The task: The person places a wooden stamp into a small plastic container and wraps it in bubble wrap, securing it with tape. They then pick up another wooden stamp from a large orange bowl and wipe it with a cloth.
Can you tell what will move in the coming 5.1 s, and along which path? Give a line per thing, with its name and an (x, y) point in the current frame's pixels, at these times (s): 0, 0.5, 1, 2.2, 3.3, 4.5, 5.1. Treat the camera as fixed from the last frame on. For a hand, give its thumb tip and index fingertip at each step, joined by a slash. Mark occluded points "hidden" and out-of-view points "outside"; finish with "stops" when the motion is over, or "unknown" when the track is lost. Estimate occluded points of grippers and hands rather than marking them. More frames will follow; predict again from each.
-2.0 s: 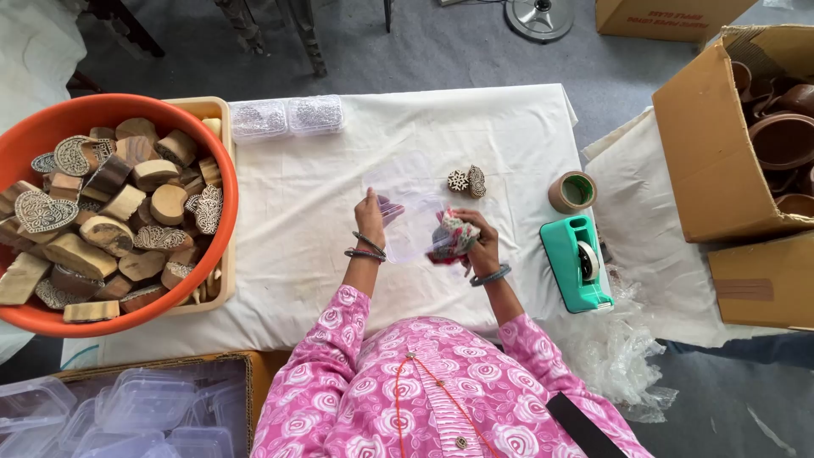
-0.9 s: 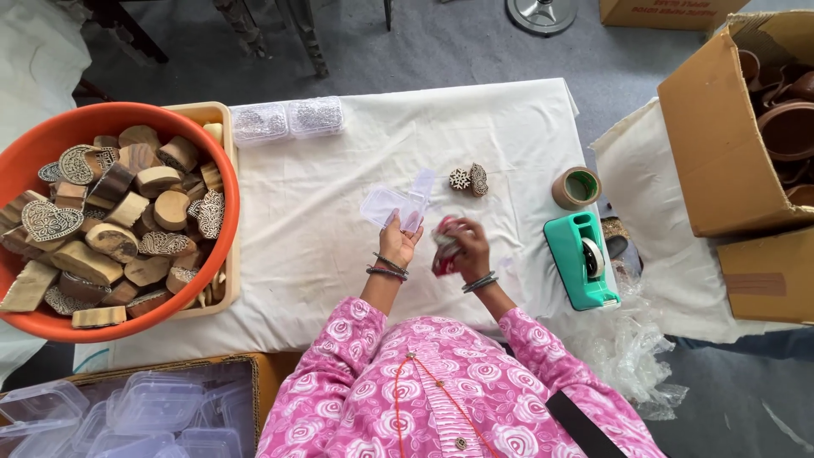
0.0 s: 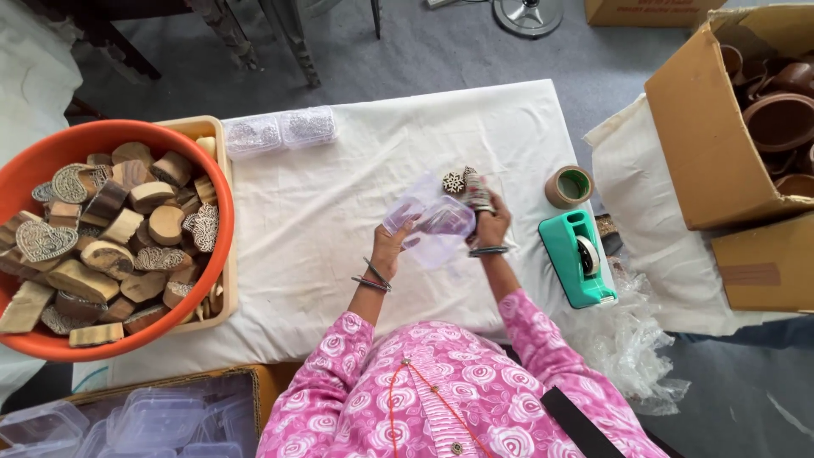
small clear plastic container: (427, 224) (423, 243) (412, 238) (413, 228) (409, 228) (425, 242) (412, 219)
red patterned cloth: (474, 197) (446, 240) (439, 246) (424, 247) (437, 267) (432, 252) (441, 257)
left hand: (413, 222)/(410, 205) (411, 228)/(406, 221) (403, 234)/(397, 205) (395, 223)/(397, 212) (385, 220)/(384, 214) (413, 227)/(412, 222) (393, 225)/(390, 217)
right hand: (482, 202)/(483, 187) (448, 235)/(437, 221) (445, 242)/(432, 220) (427, 265)/(417, 245) (451, 262)/(438, 239) (442, 216)/(424, 214) (458, 247)/(451, 232)

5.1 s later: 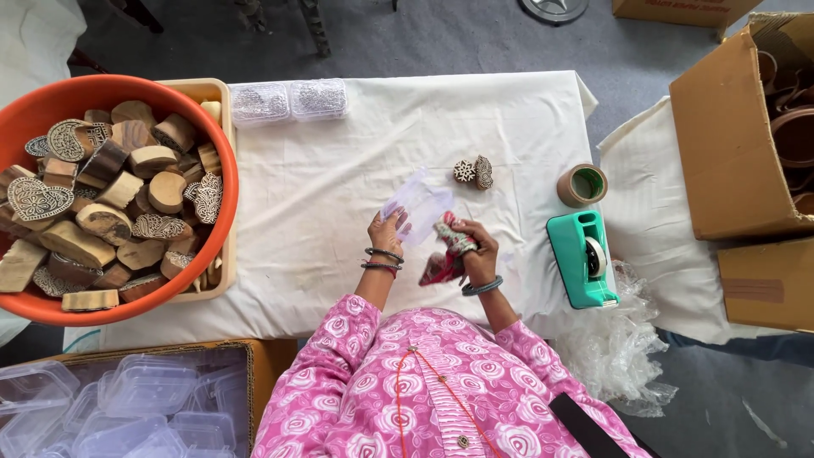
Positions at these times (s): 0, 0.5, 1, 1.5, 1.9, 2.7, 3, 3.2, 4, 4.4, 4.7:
small clear plastic container: (417, 207) (428, 205) (403, 195) (412, 193) (414, 223) (409, 193) (411, 190) stops
red patterned cloth: (448, 251) (447, 225) (469, 246) (457, 266) (448, 230) stops
left hand: (397, 212)/(394, 203) (412, 217)/(416, 209) (390, 211)/(395, 200) (397, 205)/(398, 192) (391, 208)/(394, 198) (399, 223)/(392, 213) (400, 225)/(388, 189) (404, 226)/(395, 179) (406, 229)/(398, 183) stops
right hand: (463, 241)/(457, 225) (433, 249)/(429, 226) (474, 246)/(463, 224) (459, 251)/(449, 236) (436, 225)/(448, 192) (436, 158)/(432, 167) (434, 171)/(439, 180) (438, 176)/(447, 178) (471, 180)/(490, 165) (457, 184)/(461, 148) (460, 183)/(468, 145)

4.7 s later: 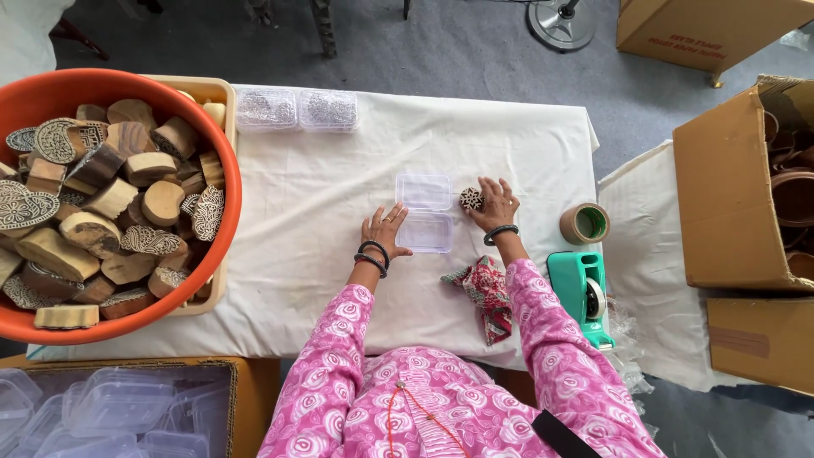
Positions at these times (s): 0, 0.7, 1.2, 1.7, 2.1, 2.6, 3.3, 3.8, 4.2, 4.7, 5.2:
oval carved wooden stamp: (484, 208) (477, 220) (440, 231) (445, 227) stops
round floral wooden stamp: (471, 200) (471, 200) (471, 200) (471, 200) (476, 204) (418, 234) (427, 225) stops
left hand: (411, 257)/(406, 209) (413, 257)/(407, 209) (414, 258)/(408, 210) (414, 258)/(407, 210) (414, 258)/(408, 211) (415, 259)/(408, 212) (415, 256)/(408, 209) (414, 258)/(390, 206) (409, 265)/(409, 226) stops
right hand: (468, 213)/(480, 176) (467, 230)/(483, 212) (435, 246)/(447, 234) (472, 214)/(483, 200) (466, 216)/(479, 187) (420, 248)/(416, 215) (454, 190)/(456, 189) (464, 237)/(454, 214) (456, 248)/(453, 223) (447, 246)/(453, 223) (449, 242)/(454, 224)

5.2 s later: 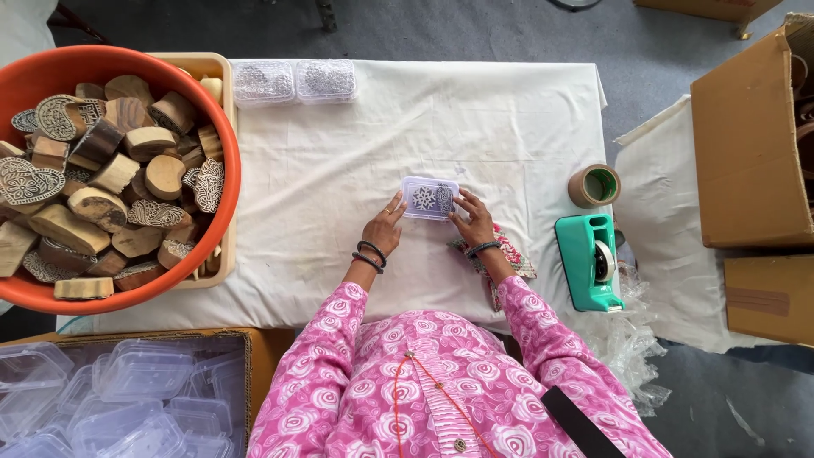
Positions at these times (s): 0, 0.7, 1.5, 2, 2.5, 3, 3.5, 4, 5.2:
red patterned cloth: (509, 258) (509, 258) (509, 258) (509, 258) (489, 248) (491, 223) (514, 231) stops
clear bubble wrap sheet: hidden hidden hidden hidden hidden hidden hidden (624, 348) (476, 223)
left hand: (398, 230)/(406, 203) (411, 219)/(407, 197) (407, 216)/(407, 202) (411, 219)/(405, 197) (412, 217)/(403, 201) (416, 229)/(411, 200) (413, 230)/(413, 199) (417, 235)/(418, 203) (443, 217)/(447, 216)
right hand: (448, 213)/(452, 195) (443, 223)/(452, 192) (448, 219)/(453, 197) (443, 202)/(450, 182) (481, 271)/(482, 246) (483, 243)/(489, 219) (664, 297)/(667, 295) (603, 354)/(627, 355) (513, 217)/(509, 213)

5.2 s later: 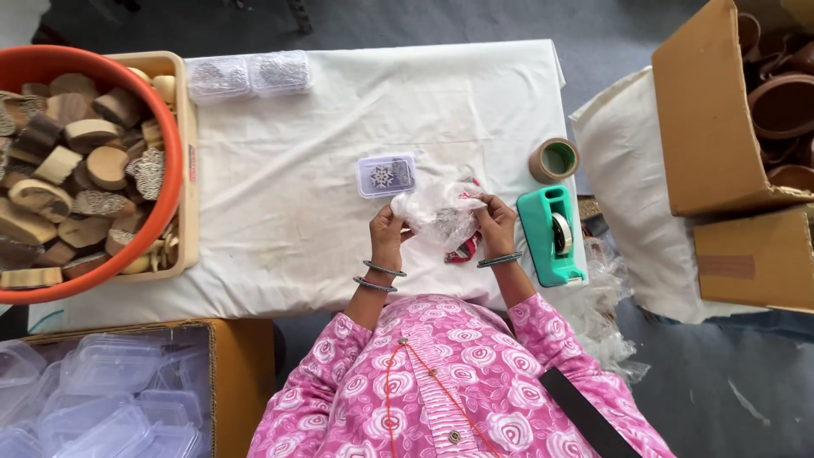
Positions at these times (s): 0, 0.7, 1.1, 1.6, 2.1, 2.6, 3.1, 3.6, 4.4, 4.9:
clear bubble wrap sheet: (439, 210) (405, 228) (402, 220) (401, 241) (405, 242) (393, 215) (376, 228) (346, 216) (387, 207) (409, 221)
left hand: (405, 206)/(410, 205) (403, 220)/(411, 222) (400, 227)/(400, 208) (397, 232)/(408, 220) (394, 209)/(402, 210) (339, 167)/(349, 168) (330, 171)/(336, 181) (326, 171)/(336, 182) (323, 181)/(327, 189) (369, 193)/(346, 173)
right hand: (475, 202)/(471, 198) (422, 234)/(419, 223) (416, 206)/(413, 187) (410, 221)/(396, 216) (417, 198)/(413, 198) (434, 172)/(426, 165) (421, 208)/(420, 193) (355, 268)/(369, 246) (435, 178)/(435, 182) (442, 171)/(436, 177)

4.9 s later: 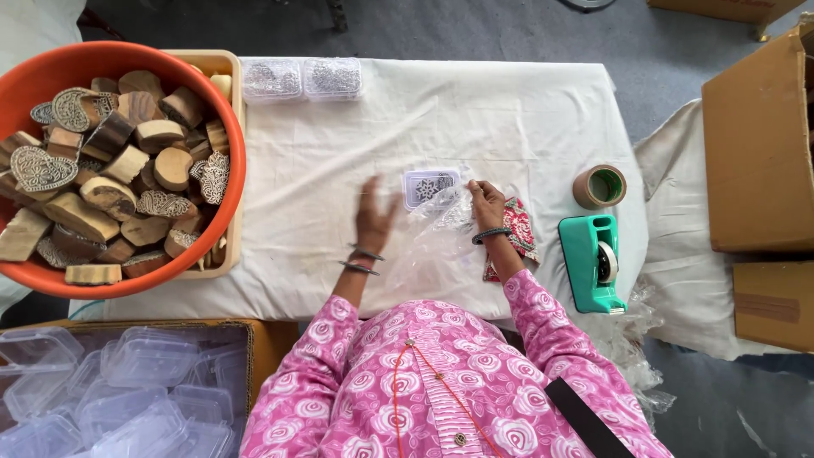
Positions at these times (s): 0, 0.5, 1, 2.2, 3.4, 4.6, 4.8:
small clear plastic container: (432, 188) (432, 188) (432, 188) (432, 188) (432, 188) (440, 207) (441, 202)
oval carved wooden stamp: (446, 186) (446, 186) (446, 186) (446, 186) (446, 186) (453, 211) (454, 204)
round floral wooden stamp: (427, 190) (427, 190) (427, 190) (427, 190) (427, 190) (432, 207) (431, 205)
clear bubble wrap sheet: (436, 226) (440, 245) (433, 215) (437, 208) (427, 208) (434, 217) (437, 211)
left hand: (401, 196)/(379, 175) (447, 216)/(448, 192) (398, 168)/(389, 168) (443, 231)/(431, 181) (394, 222)/(381, 178) (413, 181)/(417, 189) (393, 190)/(385, 189)
right hand: (474, 179)/(467, 185) (459, 190)/(457, 199) (473, 183)/(476, 172) (490, 182)/(492, 186) (440, 221)/(457, 170) (472, 190)/(474, 201) (489, 188)/(491, 197)

